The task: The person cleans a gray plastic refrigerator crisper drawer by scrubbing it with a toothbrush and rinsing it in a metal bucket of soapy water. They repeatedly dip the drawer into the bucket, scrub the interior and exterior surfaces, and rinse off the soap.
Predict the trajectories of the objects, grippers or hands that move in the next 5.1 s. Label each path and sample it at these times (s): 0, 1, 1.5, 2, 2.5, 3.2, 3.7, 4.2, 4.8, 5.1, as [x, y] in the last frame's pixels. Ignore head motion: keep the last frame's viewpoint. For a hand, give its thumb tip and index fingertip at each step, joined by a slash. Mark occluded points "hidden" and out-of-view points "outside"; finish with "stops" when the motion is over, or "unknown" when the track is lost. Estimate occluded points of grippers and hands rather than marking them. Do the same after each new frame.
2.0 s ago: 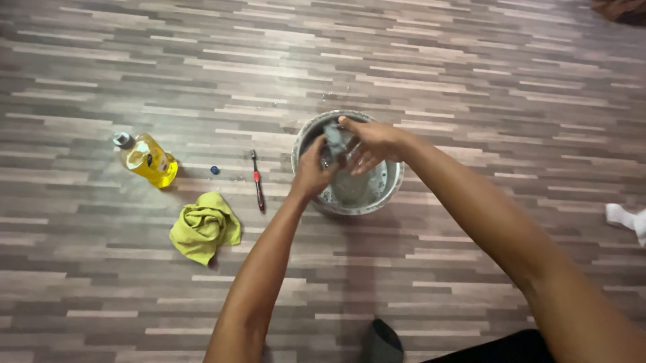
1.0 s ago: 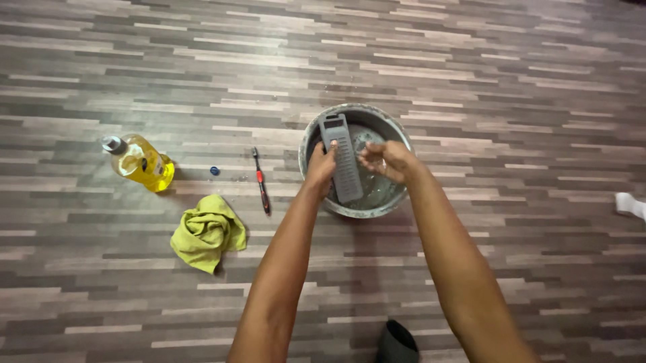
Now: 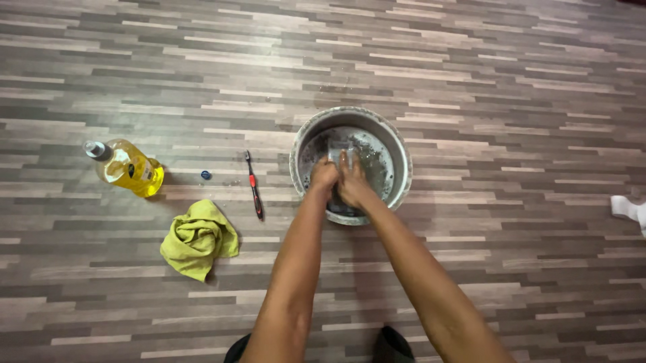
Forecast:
gray slotted plastic hinged piece: [341, 176] [342, 187] [344, 185] [348, 168] [345, 169] [345, 169] [342, 170] [349, 149] [348, 166] [338, 172]
left hand: [333, 163]/[335, 154] [336, 164]/[332, 158] [334, 170]/[334, 156] [332, 156]/[320, 157] [332, 169]/[307, 165] [318, 162]/[309, 154] [316, 158]/[315, 155] [314, 147]/[307, 158] [336, 167]/[320, 169] [328, 160]/[311, 163]
right hand: [339, 176]/[345, 152] [340, 172]/[336, 152] [342, 169]/[342, 149] [349, 160]/[364, 151] [357, 165]/[365, 168] [338, 178]/[355, 156] [345, 191]/[349, 153] [344, 154]/[352, 141] [355, 163]/[370, 157] [338, 171]/[344, 149]

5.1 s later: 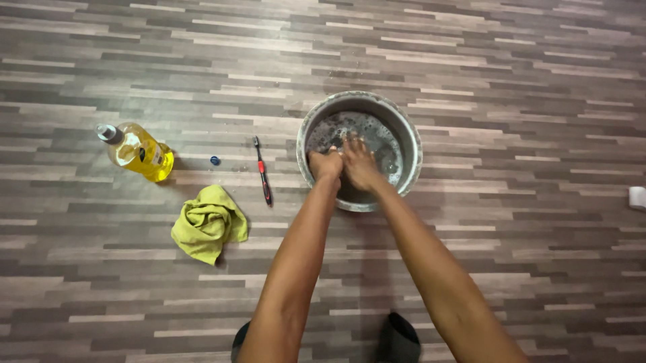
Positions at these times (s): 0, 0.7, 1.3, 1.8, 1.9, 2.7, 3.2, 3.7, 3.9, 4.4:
gray slotted plastic hinged piece: [344, 159] [345, 158] [345, 157] [347, 157] [350, 152] [343, 157] [353, 175] [354, 175] [356, 180] [357, 184]
left hand: [335, 147]/[318, 150] [327, 146]/[329, 150] [329, 150]/[326, 152] [332, 143]/[325, 148] [333, 137]/[324, 142] [330, 133]/[337, 131] [314, 131]/[320, 144] [334, 141]/[333, 151] [330, 139]/[334, 149] [328, 141]/[337, 146]
right hand: [344, 159]/[351, 137] [340, 157]/[334, 147] [346, 155]/[346, 145] [356, 146]/[364, 138] [362, 148]/[363, 137] [345, 148]/[349, 140] [371, 131]/[367, 139] [378, 146]/[377, 123] [365, 156]/[362, 149] [347, 133]/[338, 138]

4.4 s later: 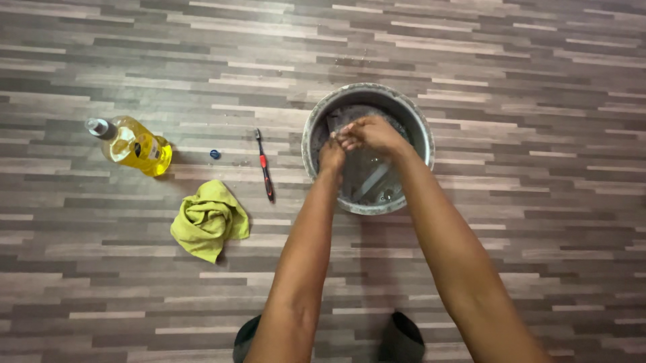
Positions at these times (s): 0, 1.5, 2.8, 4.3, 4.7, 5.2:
gray slotted plastic hinged piece: [361, 179] [359, 140] [358, 147] [369, 125] [371, 127] [362, 120]
left hand: [333, 135]/[342, 140] [363, 160]/[342, 146] [349, 133]/[361, 142] [356, 117]/[363, 122] [358, 122]/[358, 125] [347, 142]/[350, 125]
right hand: [352, 128]/[343, 133] [377, 139]/[373, 146] [367, 123]/[382, 129] [367, 139]/[385, 92] [366, 139]/[382, 97] [367, 136]/[392, 89]

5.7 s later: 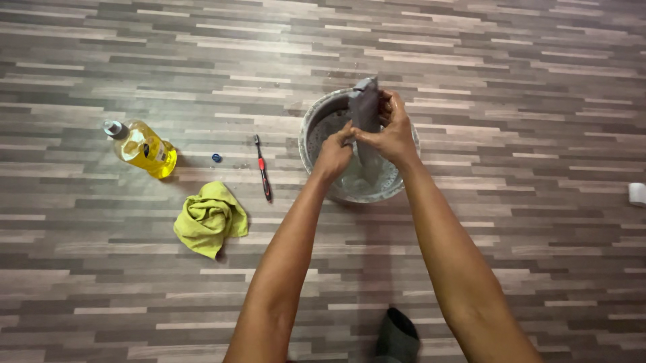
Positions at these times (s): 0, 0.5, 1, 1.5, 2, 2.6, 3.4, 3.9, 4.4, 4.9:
gray slotted plastic hinged piece: [365, 121] [378, 111] [378, 108] [369, 116] [367, 116] [362, 122] [381, 110] [378, 107] [344, 109] [343, 119]
left hand: [347, 146]/[354, 119] [358, 138]/[353, 124] [337, 146]/[337, 127] [337, 137]/[339, 127] [370, 154]/[349, 107] [350, 135]/[349, 119] [342, 133]/[337, 113] [380, 149]/[352, 107] [352, 122]/[341, 111] [325, 117]/[345, 127]
right hand: [351, 129]/[376, 92] [363, 110]/[385, 88] [365, 107]/[381, 93] [356, 124]/[377, 106] [355, 118]/[377, 104] [358, 123]/[366, 100] [371, 102]/[393, 91] [367, 104]/[389, 90] [370, 125]/[362, 134] [360, 153]/[353, 159]

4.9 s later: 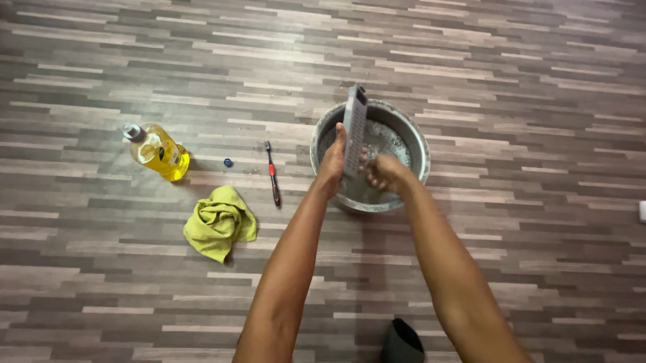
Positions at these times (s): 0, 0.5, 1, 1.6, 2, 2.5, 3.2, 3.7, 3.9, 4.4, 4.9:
gray slotted plastic hinged piece: [353, 131] [354, 131] [364, 137] [357, 138] [360, 134] [352, 132] [364, 136] [370, 137] [370, 133] [360, 122] [345, 132]
left hand: [336, 129]/[355, 138] [333, 132]/[352, 139] [352, 132]/[362, 138] [348, 137]/[356, 136] [351, 136]/[358, 143] [346, 133]/[350, 136] [352, 137]/[358, 141] [354, 135]/[360, 141] [351, 132]/[360, 133] [374, 150]/[345, 119] [341, 129]/[355, 128]
right hand: [369, 164]/[361, 170] [345, 134]/[346, 118] [367, 132]/[390, 108] [366, 133]/[371, 109] [370, 169]/[368, 165] [372, 135]/[365, 143] [363, 129]/[382, 103] [383, 121]/[396, 99] [381, 115]/[385, 103] [357, 121]/[370, 103] [361, 175]/[358, 163]

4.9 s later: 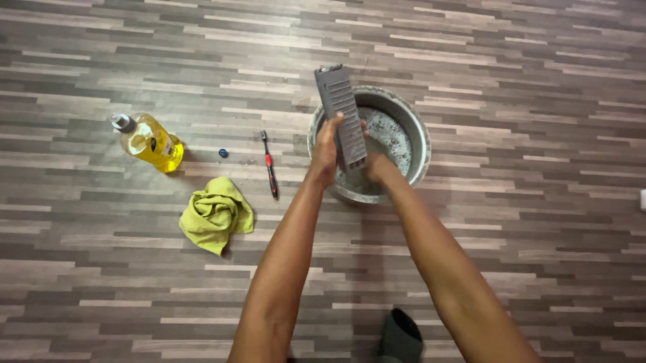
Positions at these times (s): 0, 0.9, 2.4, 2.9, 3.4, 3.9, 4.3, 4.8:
gray slotted plastic hinged piece: [342, 118] [348, 116] [344, 107] [345, 106] [354, 108] [361, 116] [371, 120] [343, 111]
left hand: [338, 115]/[352, 113] [338, 110]/[343, 106] [334, 109]/[335, 98] [333, 107]/[336, 96] [337, 109]/[340, 94] [346, 114]/[348, 103] [384, 138]/[356, 102] [347, 114]/[324, 88]
right hand: [360, 162]/[357, 149] [364, 116]/[347, 94] [359, 114]/[355, 116] [357, 135]/[362, 113] [359, 136]/[363, 118] [357, 105]/[366, 97] [365, 93]/[380, 97] [386, 100]/[392, 92]

